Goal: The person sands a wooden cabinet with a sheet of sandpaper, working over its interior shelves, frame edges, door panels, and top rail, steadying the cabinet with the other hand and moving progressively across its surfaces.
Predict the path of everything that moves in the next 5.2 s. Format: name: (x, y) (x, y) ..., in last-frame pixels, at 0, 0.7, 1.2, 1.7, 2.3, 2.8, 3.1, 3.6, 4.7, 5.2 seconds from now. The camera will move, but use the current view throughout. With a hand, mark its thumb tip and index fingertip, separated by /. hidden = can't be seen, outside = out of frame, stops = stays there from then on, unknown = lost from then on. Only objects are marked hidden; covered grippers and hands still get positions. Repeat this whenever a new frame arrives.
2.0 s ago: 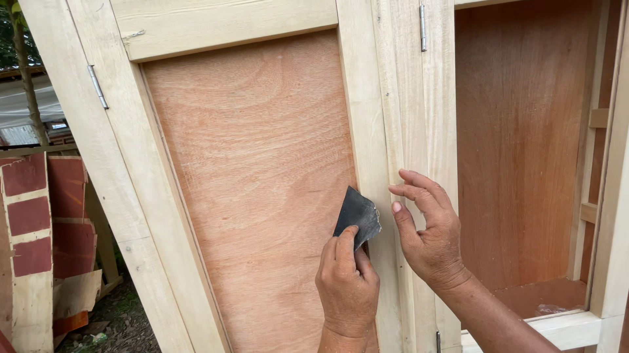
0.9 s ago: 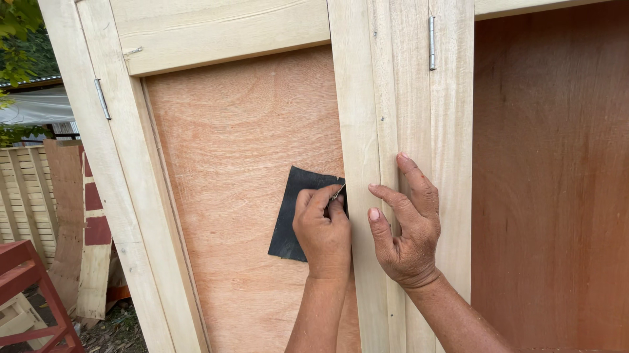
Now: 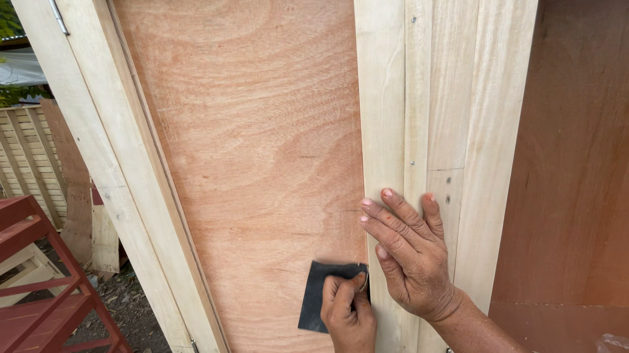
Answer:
black sandpaper sheet: (330, 294) (333, 299) (341, 313) (342, 328) (343, 321) (338, 293) outside outside outside outside
left hand: (359, 279)/(364, 267) (362, 305)/(366, 295) (370, 316)/(374, 307) (374, 320)/(380, 310) (372, 318)/(378, 302) (370, 292)/(374, 282) outside/(377, 346) outside outside outside
right hand: (381, 238)/(361, 219) (392, 282)/(371, 266) (396, 297)/(378, 278) (398, 297)/(380, 278) (399, 299)/(382, 280) (401, 333)/(386, 306) (400, 334)/(384, 309) (401, 337)/(384, 315) outside/(383, 343) outside/(385, 344)

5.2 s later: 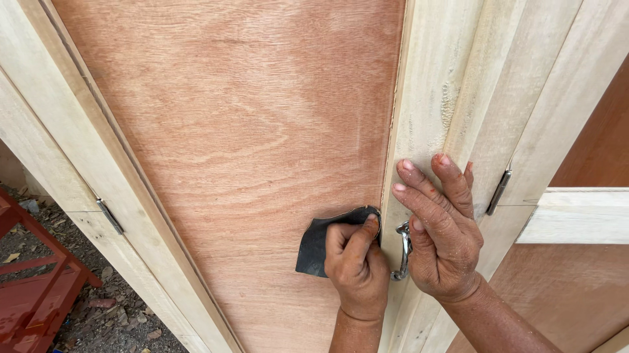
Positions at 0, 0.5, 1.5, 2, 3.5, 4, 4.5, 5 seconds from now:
black sandpaper sheet: (333, 242) (318, 211) (348, 244) (346, 268) (329, 265) (332, 288) (334, 291) (334, 306)
left hand: (367, 249)/(374, 234) (358, 218)/(359, 209) (384, 251)/(387, 247) (381, 261)/(382, 263) (363, 256)/(372, 238) (362, 281)/(369, 270) (365, 297)/(371, 288) (363, 307)/(368, 301)
right hand: (418, 210)/(395, 189) (416, 213)/(393, 191) (419, 209)/(400, 185) (413, 211)/(400, 183) (405, 214)/(394, 187) (413, 210)/(404, 184) (423, 207)/(412, 182) (422, 212)/(411, 189)

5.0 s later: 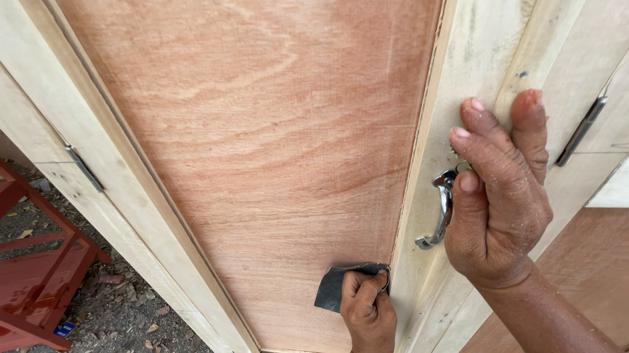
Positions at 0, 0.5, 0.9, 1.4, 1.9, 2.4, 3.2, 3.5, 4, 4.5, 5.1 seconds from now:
black sandpaper sheet: (346, 285) (346, 286) (346, 305) (348, 255) (349, 240) (353, 154) (347, 255) (344, 284) (392, 154) (461, 154) outside
left hand: (378, 288)/(385, 281) (378, 276)/(386, 270) (375, 300)/(383, 289) (385, 260)/(391, 251) (389, 243)/(395, 236) (403, 156)/(413, 141) (383, 257)/(389, 253) (374, 279)/(383, 268) (427, 181)/(419, 172) (380, 133)/(367, 128) (414, 204)/(429, 181)
right hand: (466, 167)/(452, 139) (457, 180)/(445, 153) (459, 179)/(447, 150) (457, 178)/(443, 151) (461, 180)/(446, 150) (464, 186)/(448, 151) (438, 171)/(446, 140) (440, 183)/(436, 152) (508, 168)/(537, 85) (540, 161)/(519, 116) outside

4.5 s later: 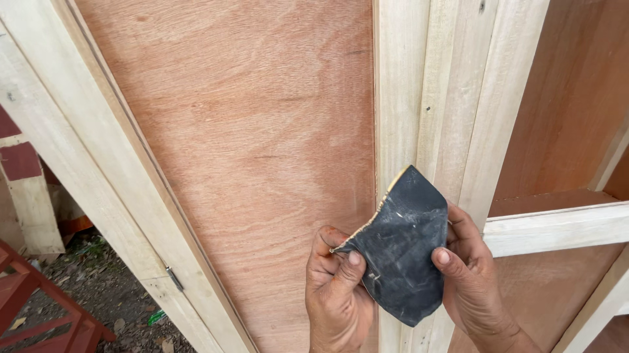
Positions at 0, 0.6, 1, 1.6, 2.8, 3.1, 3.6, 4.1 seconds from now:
black sandpaper sheet: (401, 245) (558, 288) (444, 314) (438, 311) (443, 309) (454, 279) (449, 301) (446, 314)
left hand: (356, 247)/(349, 244) (385, 266)/(391, 251) (384, 276)/(390, 257) (388, 274)/(394, 256) (389, 269)/(398, 251) (392, 271)/(397, 253) (389, 275)/(396, 258) (387, 293)/(395, 277)
right hand: (441, 245)/(436, 205) (513, 297)/(508, 254) (410, 323)/(430, 299) (407, 309)/(411, 290) (409, 312)/(415, 294) (418, 294)/(423, 275) (415, 309)/(419, 291) (415, 324)/(419, 307)

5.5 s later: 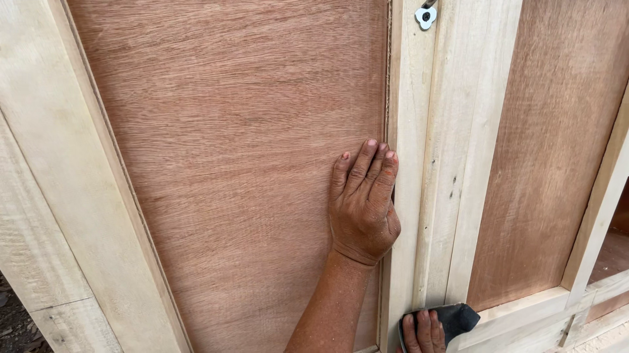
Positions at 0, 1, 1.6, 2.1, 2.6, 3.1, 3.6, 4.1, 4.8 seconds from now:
black sandpaper sheet: (440, 325) (437, 327) (443, 329) (447, 304) (443, 317) (452, 259) (437, 257) (426, 255) (415, 343)
left hand: (376, 182)/(392, 152) (379, 230)/(392, 200) (381, 238)/(393, 209) (378, 240)/(390, 212) (377, 240)/(390, 211) (381, 241)/(389, 214) (374, 245)/(390, 226) (360, 248)/(373, 221) (349, 247)/(369, 219)
right hand: (398, 316)/(407, 288) (401, 335)/(409, 304) (405, 351)/(413, 320) (403, 336)/(413, 308) (405, 348)/(410, 320) (410, 297)/(416, 268) (398, 300)/(399, 270) (386, 293)/(384, 252) outside/(378, 307)

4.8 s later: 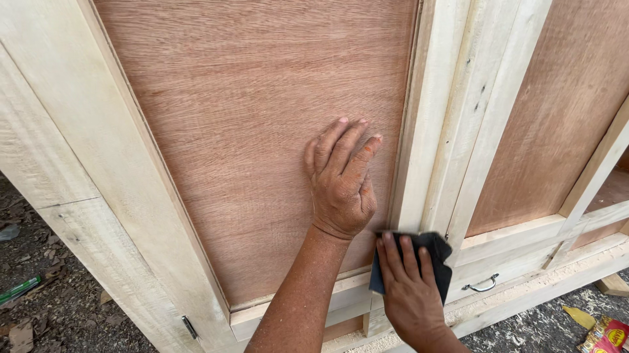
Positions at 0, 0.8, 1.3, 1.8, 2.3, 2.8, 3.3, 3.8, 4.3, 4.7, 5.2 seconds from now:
black sandpaper sheet: (413, 263) (317, 301) (318, 296) (294, 311) (336, 293) (405, 277) (459, 153) (447, 207) (462, 147) (459, 163) (461, 155)
left hand: (358, 170)/(380, 139) (335, 179)/(352, 159) (334, 180)/(351, 164) (331, 179)/(348, 163) (343, 181)/(360, 160) (347, 184)/(363, 160) (342, 182)/(358, 159) (381, 217)/(386, 210) (375, 246)/(377, 237) (382, 241)/(382, 236) (373, 207)/(373, 204)
right hand: (392, 277)/(380, 233) (287, 335)/(283, 308) (285, 331)/(285, 305) (267, 322)/(258, 304) (299, 318)/(296, 294) (379, 322)/(374, 299) (414, 195)/(423, 163) (413, 239)/(415, 209) (416, 186)/(425, 153) stops

